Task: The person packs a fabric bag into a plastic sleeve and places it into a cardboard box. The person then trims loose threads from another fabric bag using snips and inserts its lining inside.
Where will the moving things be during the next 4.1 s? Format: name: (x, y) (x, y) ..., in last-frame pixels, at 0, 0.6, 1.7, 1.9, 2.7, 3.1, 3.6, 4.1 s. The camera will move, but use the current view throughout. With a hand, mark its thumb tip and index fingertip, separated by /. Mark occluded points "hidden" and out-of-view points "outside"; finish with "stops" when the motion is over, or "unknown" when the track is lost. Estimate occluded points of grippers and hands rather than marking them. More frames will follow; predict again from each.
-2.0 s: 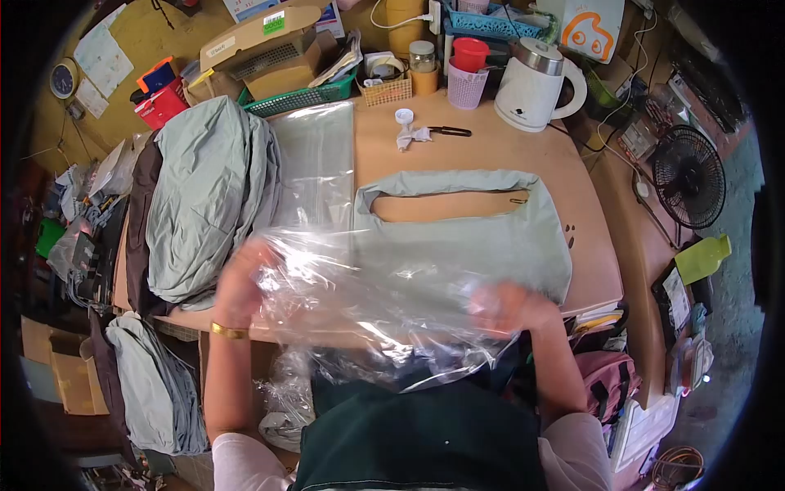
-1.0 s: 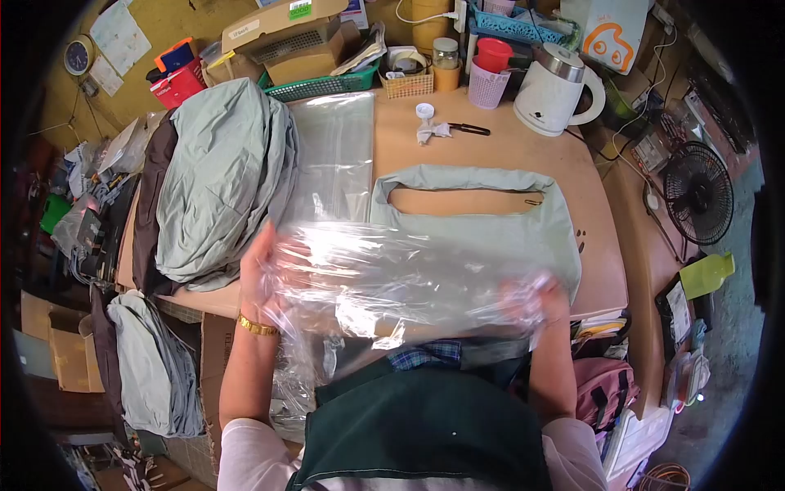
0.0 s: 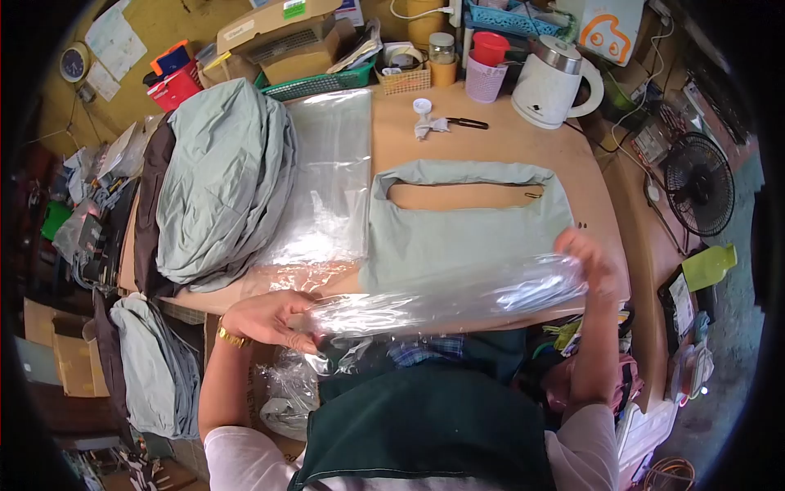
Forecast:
clear plastic sleeve: (442, 301) (327, 175) (370, 177) (380, 172) (411, 193) (300, 221) (271, 182) (393, 111)
pale green fabric shoulder bag: (469, 243) (469, 243) (510, 230) (515, 235) (532, 260) (459, 240) (462, 252) (498, 242)
left hand: (313, 345)/(323, 337) (400, 282)/(391, 264) (429, 261)/(408, 251) (448, 261)/(421, 236) (419, 273)/(410, 269) (210, 310)/(209, 280) (169, 177)/(162, 133) (390, 161)/(465, 90)
right hand: (597, 294)/(565, 260) (563, 198)/(567, 185) (534, 244)/(549, 209) (511, 267)/(526, 232) (484, 231)/(481, 228) (418, 237)/(403, 228) (436, 235)/(433, 224) (507, 225)/(513, 211)

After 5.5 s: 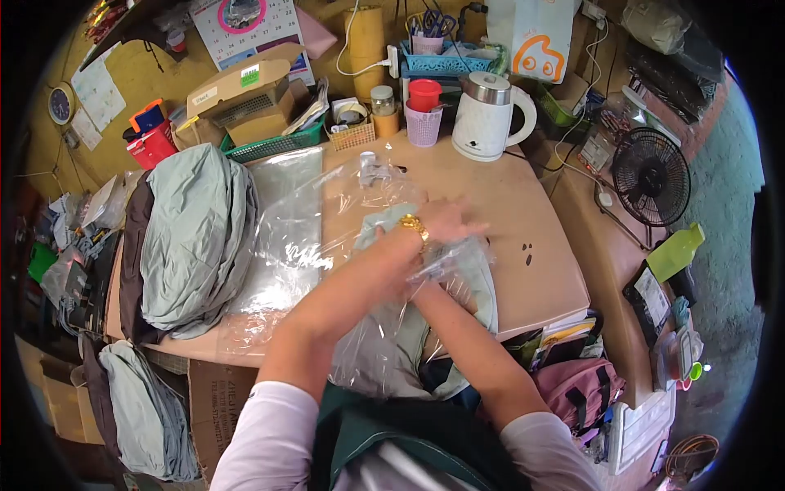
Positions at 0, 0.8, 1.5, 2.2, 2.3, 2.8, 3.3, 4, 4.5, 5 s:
clear plastic sleeve: (380, 264) (518, 260) (519, 290) (484, 314) (477, 313) (456, 298) (446, 296) (362, 282) (394, 233) (379, 273)
pale green fabric shoulder bag: (435, 288) (513, 260) (519, 273) (480, 304) (469, 308) (438, 287) (430, 280) (322, 284) (319, 253) (330, 291)
left hand: (479, 229)/(465, 208) (433, 283)/(413, 230) (454, 345)/(455, 332) (402, 345)/(400, 325) (398, 356)/(393, 331) (377, 300)/(378, 297) (363, 255)/(366, 254) (269, 351)/(266, 339) (270, 327)/(265, 321) (327, 256)/(317, 223)
right hand: (358, 288)/(356, 247) (449, 287)/(453, 251) (450, 251)/(459, 222) (386, 327)/(386, 286) (427, 301)/(432, 267) (434, 251)/(458, 213) (436, 284)/(447, 247) (513, 304)/(472, 277) (546, 228)/(547, 235) (517, 267)/(515, 264)

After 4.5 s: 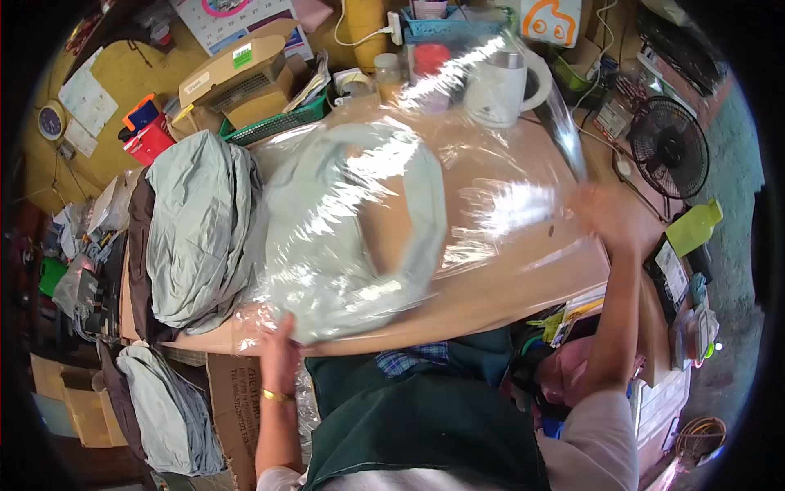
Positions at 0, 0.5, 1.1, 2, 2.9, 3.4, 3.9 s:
clear plastic sleeve: (411, 209) (397, 251) (411, 237) (418, 263) (421, 247) (397, 234) (310, 172)
pale green fabric shoulder bag: (331, 233) (346, 274) (354, 265) (350, 273) (353, 264) (356, 257) (289, 186)
left hand: (286, 315)/(280, 309) (340, 236)/(328, 202) (351, 227)/(330, 186) (364, 249)/(338, 210) unknown
right hand: (571, 200)/(573, 207) (541, 240)/(538, 237) (519, 218)/(522, 212) (565, 269)/(562, 272) (550, 211)/(570, 212) (481, 42)/(489, 25) unknown

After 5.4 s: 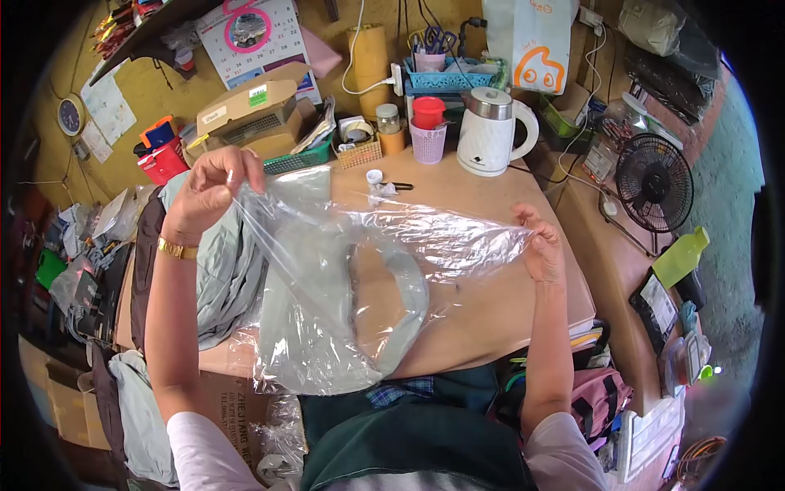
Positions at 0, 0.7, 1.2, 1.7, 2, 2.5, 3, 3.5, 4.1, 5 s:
clear plastic sleeve: (362, 276) (344, 280) (340, 306) (346, 302) (345, 303) (339, 302) stops
pale green fabric shoulder bag: (319, 307) (301, 311) (304, 301) (311, 296) (312, 296) (310, 299) (310, 297) (309, 292) (309, 301) (309, 300)
left hand: (229, 199)/(227, 187) (173, 195)/(190, 192) (423, 268)/(412, 190) (388, 287)/(395, 264) (393, 305)/(411, 291) (398, 321)/(411, 308) (409, 291)/(414, 286) (382, 299)/(369, 308) (402, 306)/(402, 294) (413, 322)/(415, 305)
right hand: (534, 242)/(531, 231) (504, 233)/(515, 231) (408, 253)/(408, 245) (441, 252)/(449, 233) (423, 262)/(428, 250) (423, 257)/(428, 256) (414, 260)/(410, 261) (417, 282)/(423, 270) (417, 300)/(416, 293) (421, 307)/(421, 298)

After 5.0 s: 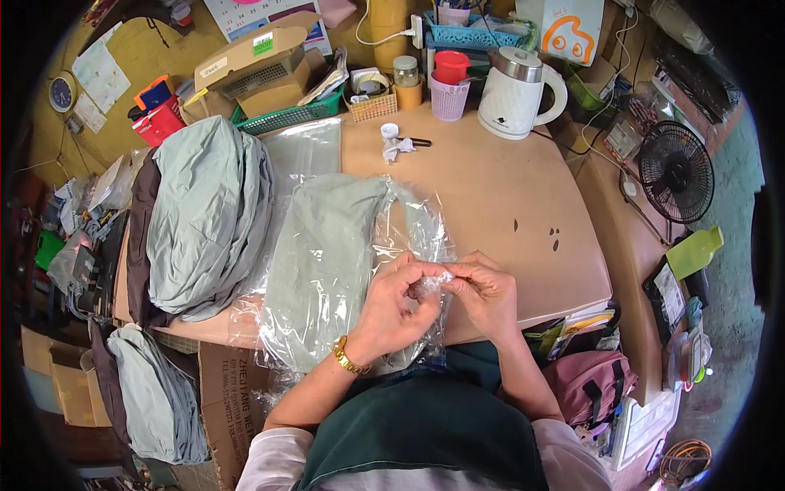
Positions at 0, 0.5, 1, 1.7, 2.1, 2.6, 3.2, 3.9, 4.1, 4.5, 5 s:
clear plastic sleeve: (353, 270) (362, 269) (362, 271) (370, 270) (395, 189) (429, 246) (403, 252) (408, 250) (423, 250) (414, 246) (396, 256)
pale green fabric shoulder bag: (321, 268) (329, 265) (329, 267) (333, 265) (411, 231) (491, 241) (492, 240) (486, 244) (488, 246) (473, 243) (471, 244)
left hand: (439, 295)/(443, 276) (447, 295)/(454, 267) (452, 288)/(450, 268) (441, 256)/(439, 245) outside (338, 224)/(334, 228) (293, 252)/(289, 268) (296, 293)/(285, 279) (396, 278)/(391, 241) (377, 231)/(359, 206) (317, 246)/(271, 215)
right hand: (448, 277)/(448, 267) (478, 269)/(472, 282) (475, 269)/(471, 288) (485, 243)/(480, 246) (462, 250)/(418, 242) (486, 202)/(493, 180) (464, 203)/(476, 177) (471, 192)/(485, 170) (460, 183)/(463, 170) (446, 197)/(449, 171) (448, 197)/(455, 168)

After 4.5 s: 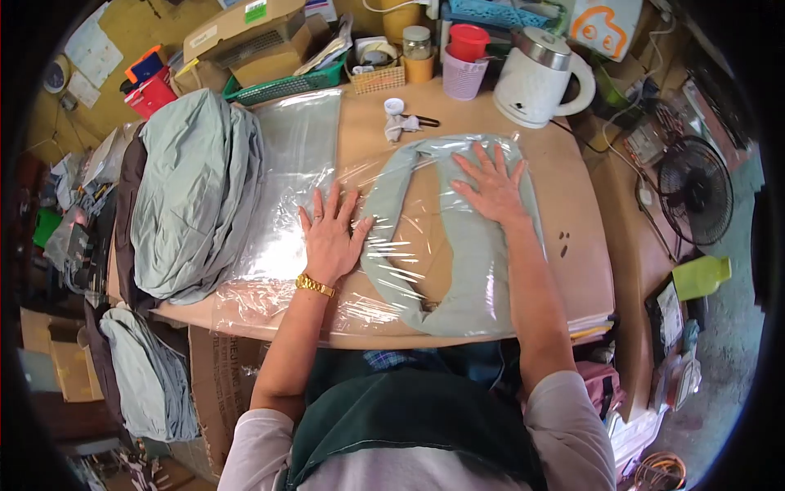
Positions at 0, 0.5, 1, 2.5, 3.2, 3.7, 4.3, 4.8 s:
clear plastic sleeve: (411, 239) (393, 250) (364, 287) (245, 408) (303, 372) (291, 366) (246, 384) (246, 384)
pale green fabric shoulder bag: (476, 239) (475, 239) (412, 290) (241, 409) (305, 361) (294, 355) (243, 380) (243, 380)
pale green fabric shoulder bag: (194, 190) (194, 190) (194, 190) (194, 190) (194, 190) (194, 190) (194, 190) (184, 173)
left hand: (371, 221)/(354, 191) (304, 236)/(254, 202) (222, 327)/(182, 295) (237, 437)/(228, 443) (295, 369)/(292, 380) (290, 372)/(275, 378) (164, 273)/(147, 255) (148, 221)/(151, 219)
right hand: (451, 188)/(457, 158) (453, 187)/(464, 154) (508, 282)/(507, 259) (227, 415)/(219, 417) (247, 345)/(219, 318) (243, 348)/(223, 337) (436, 161)/(431, 147) (445, 133)/(448, 123)

